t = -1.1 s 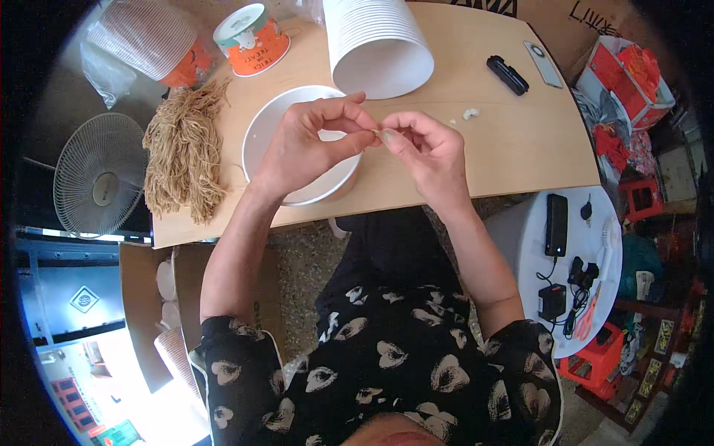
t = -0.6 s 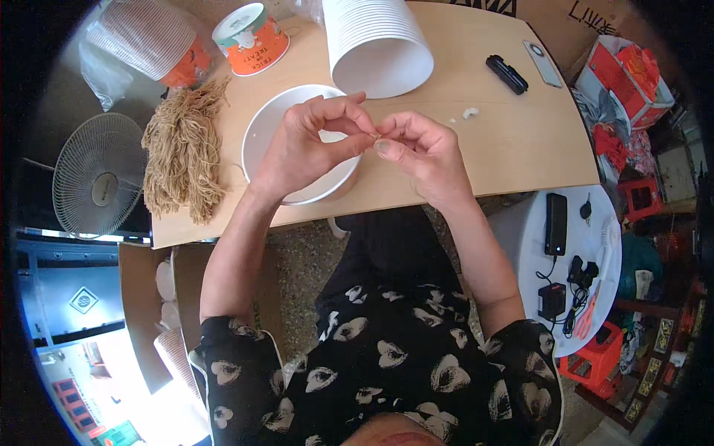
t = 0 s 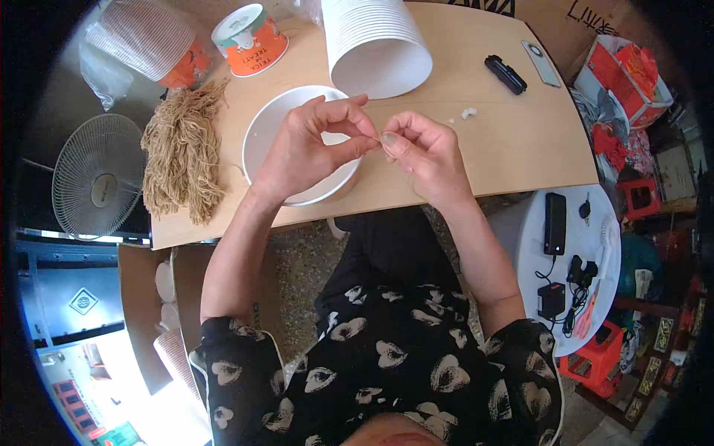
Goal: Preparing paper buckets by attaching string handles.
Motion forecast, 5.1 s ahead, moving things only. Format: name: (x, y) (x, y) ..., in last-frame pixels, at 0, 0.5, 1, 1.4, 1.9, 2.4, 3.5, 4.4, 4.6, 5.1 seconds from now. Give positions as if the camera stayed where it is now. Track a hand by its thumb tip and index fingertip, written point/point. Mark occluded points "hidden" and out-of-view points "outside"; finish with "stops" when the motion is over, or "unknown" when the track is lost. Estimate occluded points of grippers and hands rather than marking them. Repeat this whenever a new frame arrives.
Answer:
orange and white paper bucket: (302, 145) (302, 145) (302, 145) (302, 145) (302, 145) (302, 145) (283, 138) (271, 132) (271, 132) (292, 142)
piece of tan string: (382, 142) (381, 142) (385, 140) (392, 136) (393, 129) (394, 147) (355, 231) (268, 196) (263, 194) (281, 180)
left hand: (371, 147)/(371, 139) (371, 147)/(369, 140) (376, 147)/(372, 140) (378, 151)/(378, 133) (383, 141)/(380, 133) (361, 159)/(362, 154) (272, 92)/(283, 79) (346, 228)/(346, 219) (322, 217)/(322, 217) (221, 199)/(216, 191)
right hand: (384, 137)/(382, 133) (386, 136)/(382, 133) (397, 127)/(391, 129) (409, 123)/(403, 121) (397, 135)/(399, 136) (429, 142)/(429, 142) (469, 285)/(468, 281) (373, 215)/(378, 218) (393, 146)/(386, 136) (320, 181)/(309, 172)

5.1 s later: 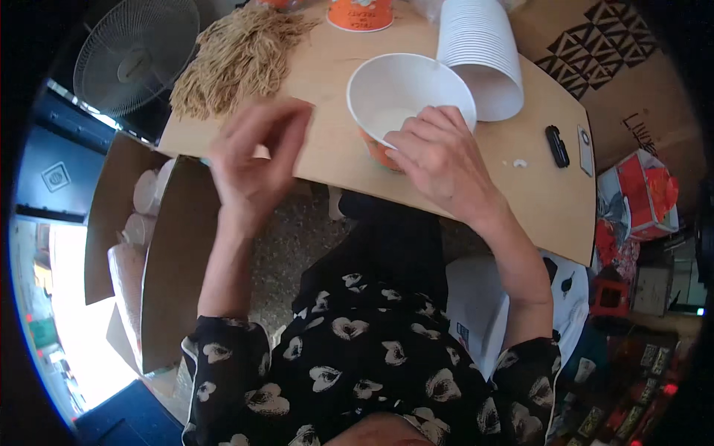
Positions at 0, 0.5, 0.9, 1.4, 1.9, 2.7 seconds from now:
orange and white paper bucket: (406, 109) (387, 103) (389, 103) (392, 101) stops
piece of tan string: (362, 137) (379, 134) (382, 136) (383, 133) (383, 135) (377, 141)
left hand: (301, 121)/(303, 109) (369, 150)/(366, 139) (376, 147)/(370, 140) (378, 141)/(375, 134) (381, 146)/(376, 138) (383, 146)/(377, 141)
right hand: (398, 157)/(394, 144) (399, 139)/(395, 126) (400, 138)/(397, 124) (398, 141)/(394, 119) (399, 129)/(387, 126) (401, 122)/(402, 125)

